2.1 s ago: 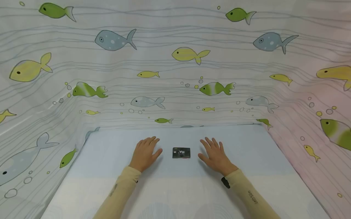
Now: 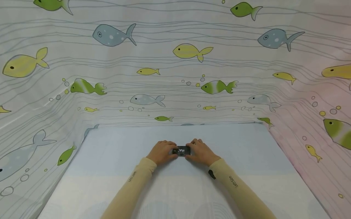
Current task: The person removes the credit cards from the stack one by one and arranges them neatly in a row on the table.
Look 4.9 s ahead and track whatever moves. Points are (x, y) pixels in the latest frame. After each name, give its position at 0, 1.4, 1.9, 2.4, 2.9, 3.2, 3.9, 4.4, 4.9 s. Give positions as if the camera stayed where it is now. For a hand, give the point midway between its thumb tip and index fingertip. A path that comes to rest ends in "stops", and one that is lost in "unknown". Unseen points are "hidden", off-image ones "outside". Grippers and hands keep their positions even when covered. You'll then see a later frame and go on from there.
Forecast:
black VIP card: (181, 150) (177, 154) (171, 160) (156, 164) (143, 165) (137, 164) (124, 165) (124, 168) (125, 168)
left hand: (174, 153) (169, 155) (162, 163) (147, 164) (133, 167) (127, 166) (114, 166) (114, 169) (114, 170)
right hand: (183, 152) (180, 156) (174, 164) (159, 166) (146, 168) (140, 166) (126, 168) stops

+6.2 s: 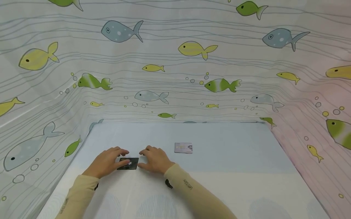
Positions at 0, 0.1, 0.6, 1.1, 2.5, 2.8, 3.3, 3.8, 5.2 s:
left hand: (125, 159) (126, 158) (134, 156) (144, 152) (169, 151) (173, 149) stops
right hand: (135, 160) (137, 159) (146, 154) (154, 152) (186, 147) (187, 148) (186, 149) stops

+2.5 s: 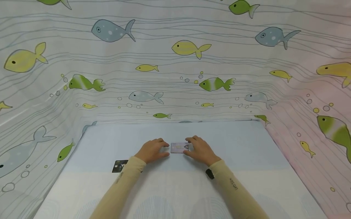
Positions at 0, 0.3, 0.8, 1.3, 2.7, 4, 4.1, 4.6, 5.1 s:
pale pink card: (179, 148) (180, 147) (180, 148) (180, 148) (181, 149) (175, 154) (175, 154) (168, 154) (162, 156)
left hand: (165, 152) (169, 150) (172, 149) (172, 149) (171, 151) (165, 157) (165, 156) (158, 156) (151, 158)
right hand: (182, 147) (183, 148) (182, 149) (182, 149) (182, 152) (177, 157) (177, 156) (170, 157) (164, 157)

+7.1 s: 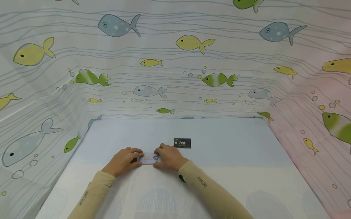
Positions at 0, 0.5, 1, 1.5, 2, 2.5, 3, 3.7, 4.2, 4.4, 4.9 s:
left hand: (138, 161) (138, 160) (139, 160) (139, 161) (140, 159) (144, 158) (149, 155) (159, 150) (166, 147) (169, 146) (173, 144)
right hand: (151, 160) (150, 160) (151, 160) (151, 160) (152, 160) (156, 155) (164, 151) (174, 146) (183, 145) stops

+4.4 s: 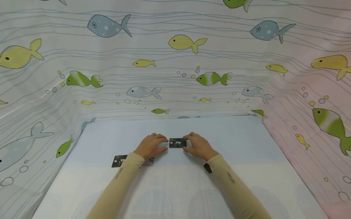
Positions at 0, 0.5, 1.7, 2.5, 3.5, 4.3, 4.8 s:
black VIP card: (178, 143) (177, 143) (178, 141) (178, 142) (175, 145) (171, 150) (167, 153)
left hand: (164, 146) (168, 144) (169, 143) (170, 144) (166, 148) (162, 153) (158, 156)
right hand: (180, 145) (180, 144) (179, 143) (180, 144) (178, 147) (174, 153) (170, 156)

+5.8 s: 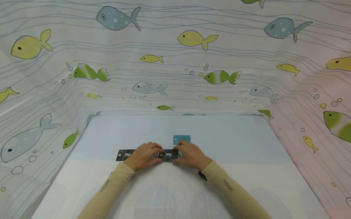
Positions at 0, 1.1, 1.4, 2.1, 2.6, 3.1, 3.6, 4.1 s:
left hand: (159, 157) (159, 157) (159, 157) (159, 158) (159, 157) (160, 153) (165, 148) (171, 144)
right hand: (170, 157) (169, 158) (169, 157) (171, 157) (175, 157) (181, 151) (185, 149) (188, 146)

